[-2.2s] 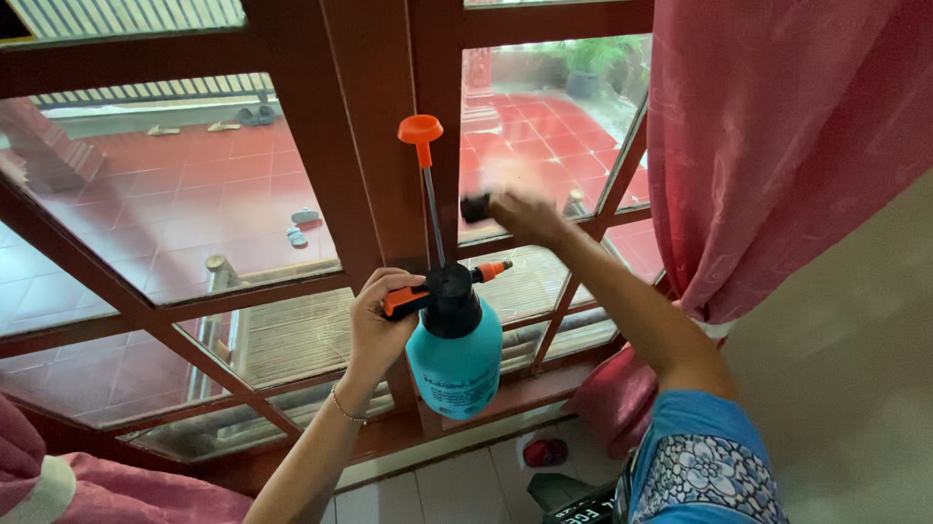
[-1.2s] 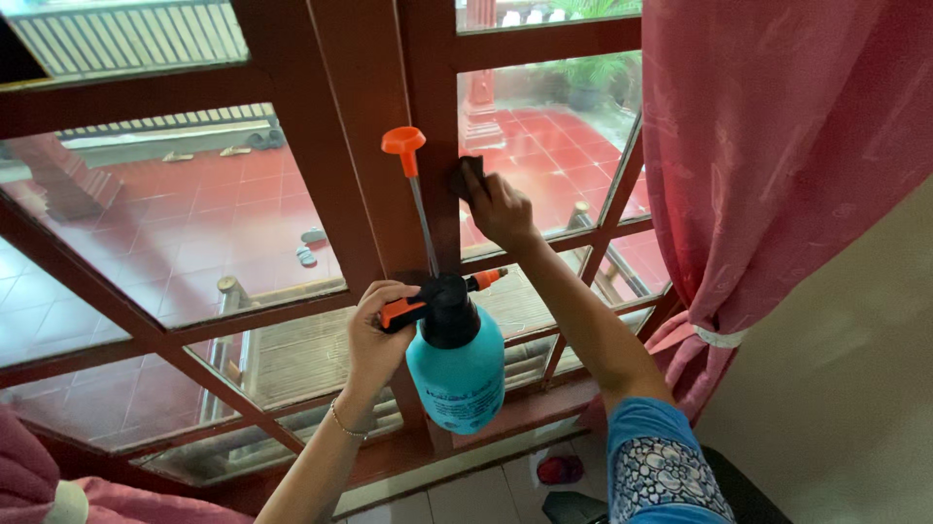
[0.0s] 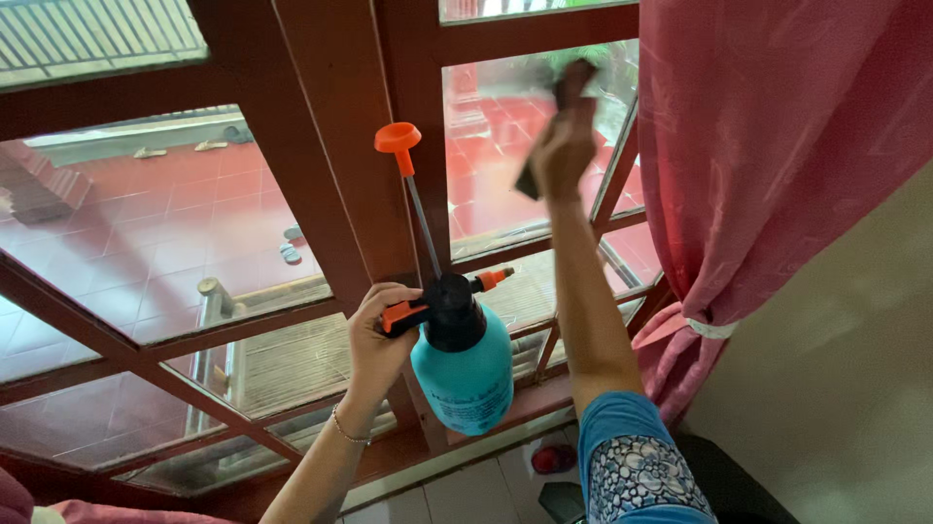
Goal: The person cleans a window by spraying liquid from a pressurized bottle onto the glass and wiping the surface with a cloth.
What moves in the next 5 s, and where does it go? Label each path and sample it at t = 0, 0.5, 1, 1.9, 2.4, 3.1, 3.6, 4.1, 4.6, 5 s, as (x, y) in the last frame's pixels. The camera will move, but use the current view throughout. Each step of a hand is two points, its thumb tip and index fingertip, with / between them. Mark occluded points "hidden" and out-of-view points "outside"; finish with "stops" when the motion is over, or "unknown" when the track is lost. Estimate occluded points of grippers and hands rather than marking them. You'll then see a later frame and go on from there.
dark wiping cloth: (557, 119) (491, 124) (605, 113) (557, 224) (526, 205) (530, 180) (514, 204) (579, 197) (558, 123) (529, 206)
left hand: (414, 327)/(418, 295) (419, 321)/(424, 289) (418, 324)/(420, 296) (414, 343)/(415, 315) (411, 340)/(411, 312) (412, 340)/(411, 311) (406, 338)/(406, 308) (405, 339)/(406, 312) (396, 343)/(400, 312) (398, 345)/(399, 315)
right hand: (560, 110)/(576, 91) (500, 147)/(496, 111) (607, 97)/(615, 69) (558, 203)/(569, 202) (518, 208)/(510, 189) (531, 176)/(538, 158) (505, 204)/(508, 194) (578, 185)/(593, 173) (549, 126)/(568, 111) (529, 199)/(535, 180)

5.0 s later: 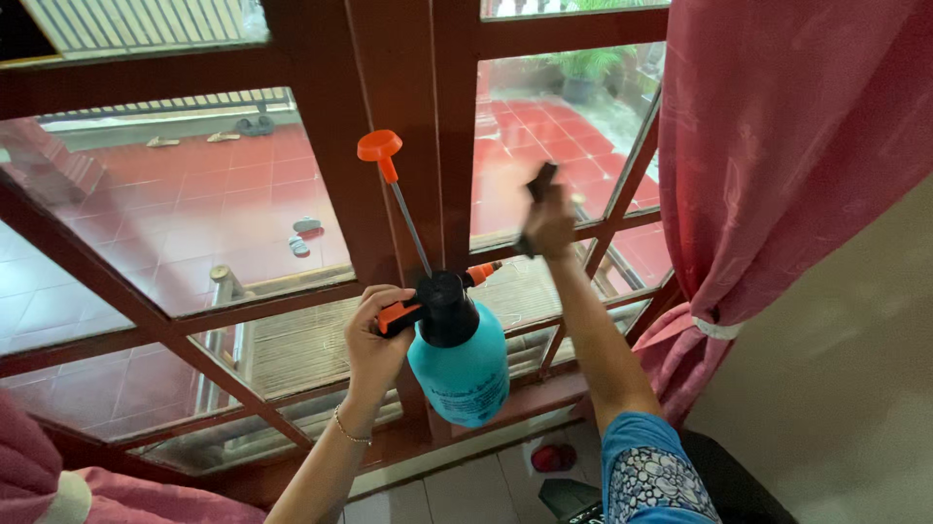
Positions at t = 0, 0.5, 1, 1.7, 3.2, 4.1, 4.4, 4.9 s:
turquoise pump spray bottle: (456, 349) (457, 354) (455, 365) (446, 389) (361, 431) (370, 416) stops
dark wiping cloth: (538, 201) (501, 198) (493, 178) (478, 232) (422, 290) (409, 292) (418, 330) (454, 268)
left hand: (410, 327)/(413, 296) (408, 330)/(413, 300) (411, 337)/(411, 310) (396, 360)/(396, 333) (307, 409)/(302, 377) (315, 394)/(312, 364) stops
right hand: (538, 194)/(544, 175) (500, 201)/(506, 179) (491, 179)/(494, 131) (471, 218)/(475, 206) (428, 298)/(422, 272) (430, 309)/(415, 278) (431, 345)/(415, 323) (451, 269)/(458, 249)

